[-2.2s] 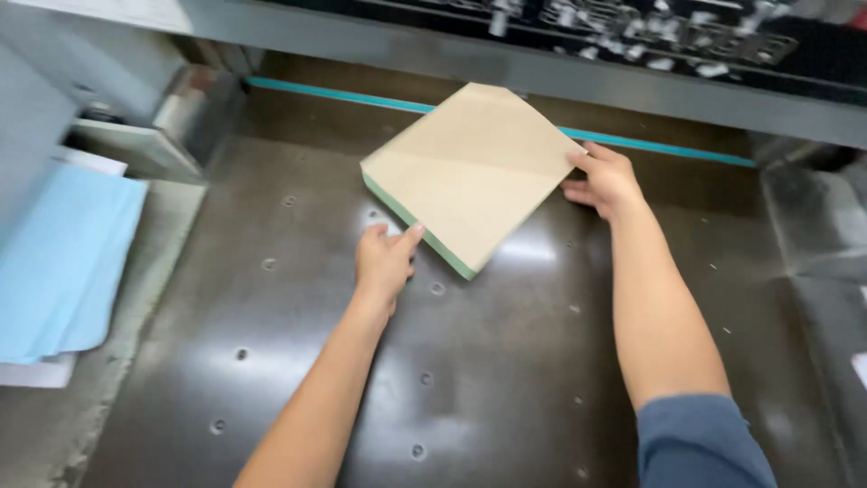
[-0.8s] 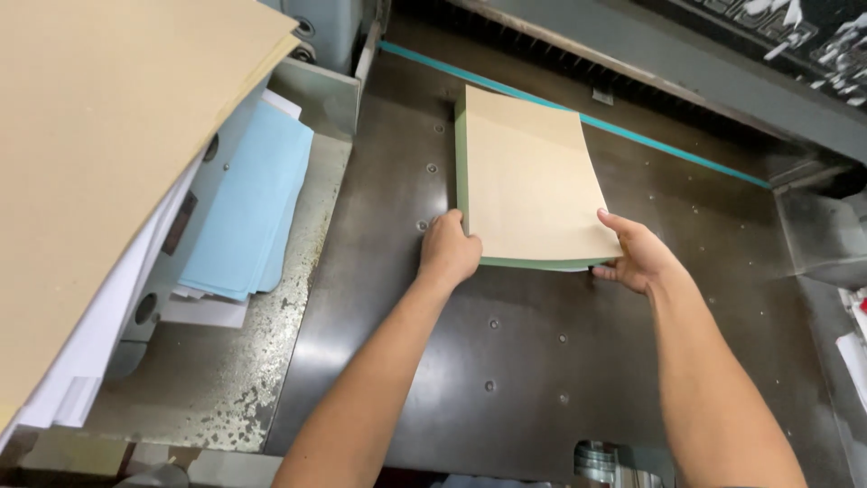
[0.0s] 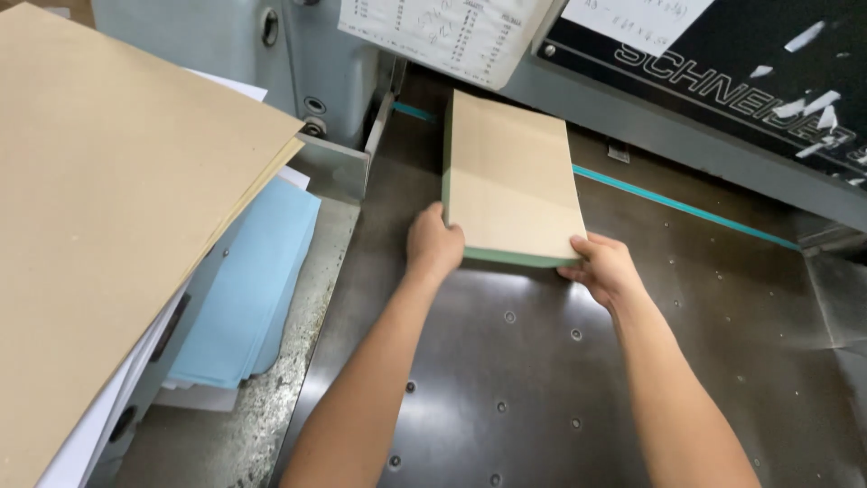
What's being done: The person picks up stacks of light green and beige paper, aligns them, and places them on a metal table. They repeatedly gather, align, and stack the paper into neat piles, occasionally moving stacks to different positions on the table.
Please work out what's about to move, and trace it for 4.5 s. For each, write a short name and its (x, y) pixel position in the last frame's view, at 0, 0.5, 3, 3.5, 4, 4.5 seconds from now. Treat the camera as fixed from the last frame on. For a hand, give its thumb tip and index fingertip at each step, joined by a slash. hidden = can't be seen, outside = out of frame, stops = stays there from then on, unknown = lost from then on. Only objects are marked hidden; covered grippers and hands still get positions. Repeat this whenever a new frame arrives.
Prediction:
thick green paper stack with beige cover: (511, 180) (466, 133) hidden hidden hidden hidden
left hand: (453, 228)/(447, 213) (497, 162)/(432, 163) unknown
right hand: (576, 238)/(565, 235) (522, 164)/(511, 166) outside outside outside outside

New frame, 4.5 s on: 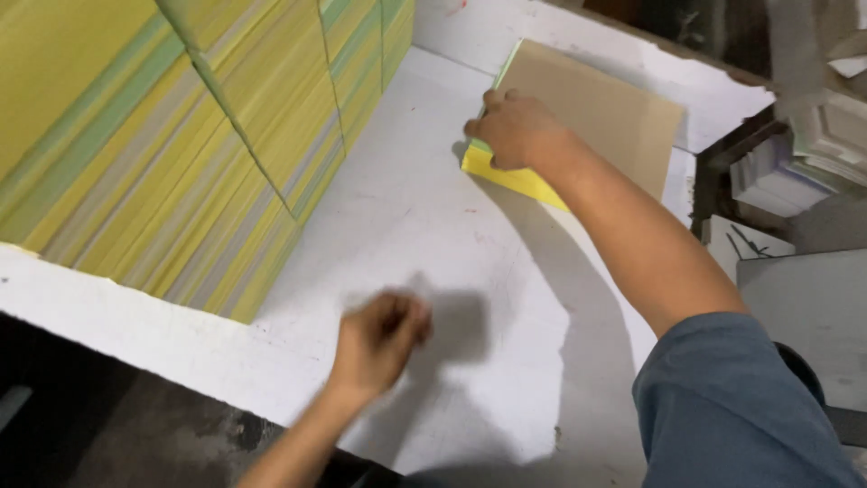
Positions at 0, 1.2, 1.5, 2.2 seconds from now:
thinner light green paper stack with beige cover: (585, 125) (596, 91) (592, 96) (592, 106)
left hand: (423, 309)/(427, 315) (487, 143)/(476, 120) stops
right hand: (495, 164)/(465, 123) (508, 150)/(506, 115) (505, 154)/(505, 115) (510, 148)/(507, 109)

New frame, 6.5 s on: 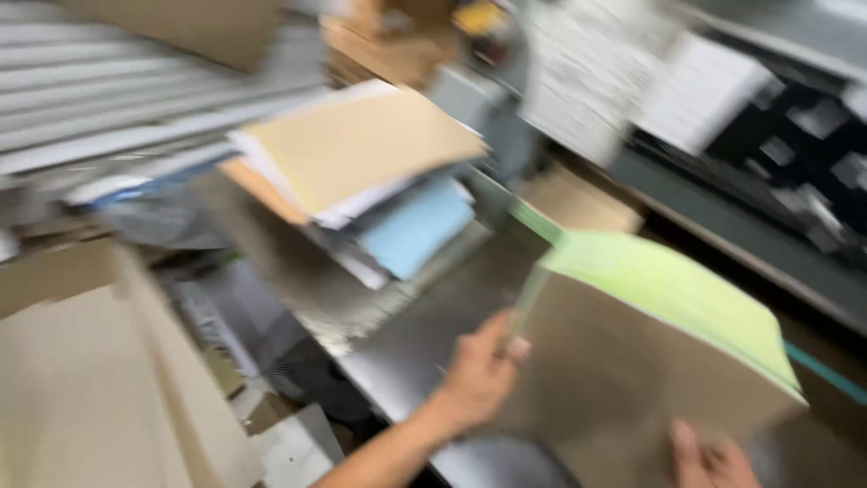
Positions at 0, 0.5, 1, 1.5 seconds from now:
thinner light green paper stack with beige cover: (657, 352) (644, 389) (643, 372) (658, 385)
left hand: (530, 342)/(530, 314) (535, 374)/(534, 344) (535, 379)/(529, 348) (528, 399)/(559, 393)
right hand: (683, 438)/(687, 433) (661, 437)/(666, 424) (649, 429)/(658, 420) (653, 441)/(655, 429)

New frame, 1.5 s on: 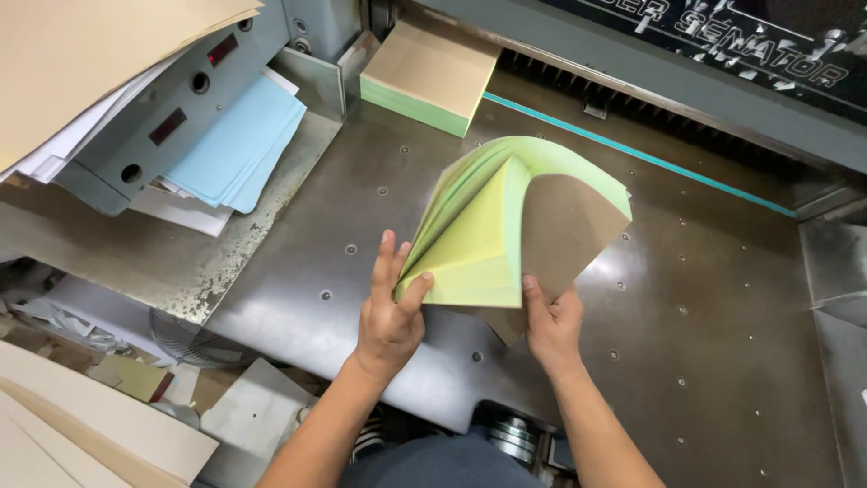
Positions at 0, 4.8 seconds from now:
thinner light green paper stack with beige cover: (522, 230) (448, 290)
left hand: (407, 286)/(425, 271) (364, 292)/(358, 274)

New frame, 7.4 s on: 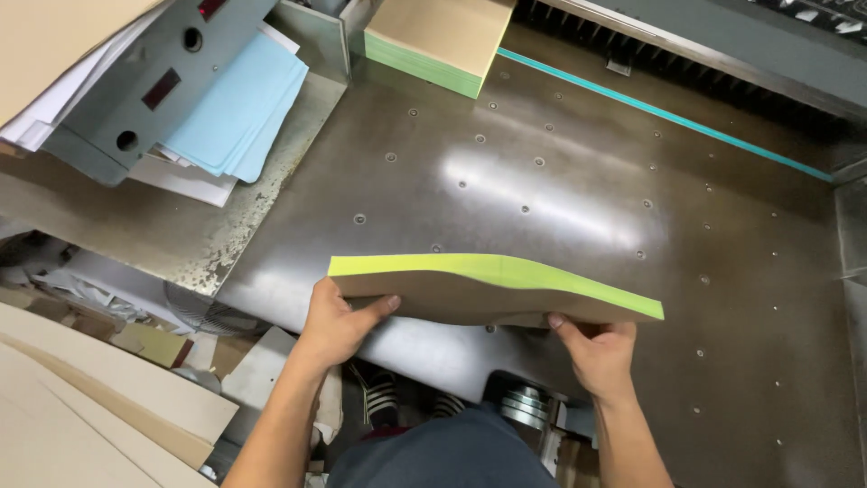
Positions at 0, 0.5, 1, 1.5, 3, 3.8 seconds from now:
thinner light green paper stack with beige cover: (490, 289) (489, 292) (492, 287) (537, 249) (467, 283) (426, 277)
left hand: (398, 300)/(394, 279) (521, 324)/(538, 258) (506, 296)/(513, 268) (440, 267)/(434, 237) (413, 291)/(406, 268) (345, 290)/(346, 271)
right hand: (555, 316)/(565, 298) (549, 317)/(561, 296) (575, 312)/(601, 276) (592, 275)/(607, 252) (520, 315)/(519, 288) (535, 273)/(514, 269)

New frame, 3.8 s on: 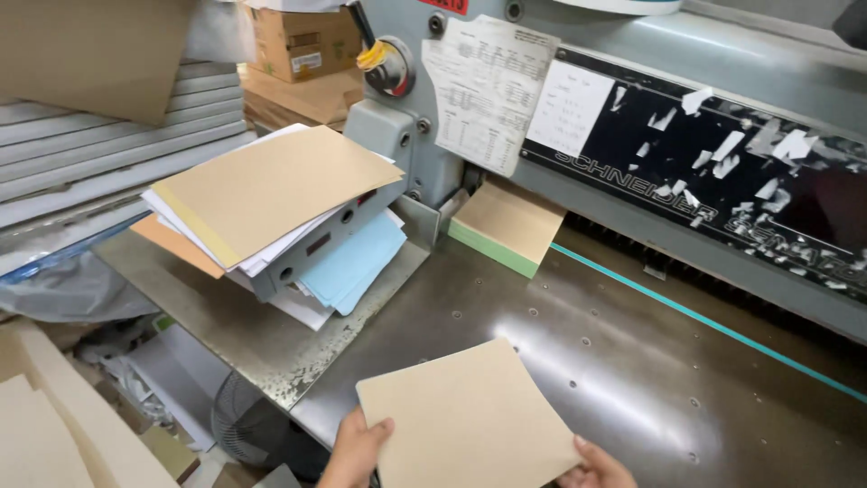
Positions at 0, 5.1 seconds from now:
thinner light green paper stack with beige cover: (465, 423) (514, 474)
left hand: (389, 420)/(393, 402) outside

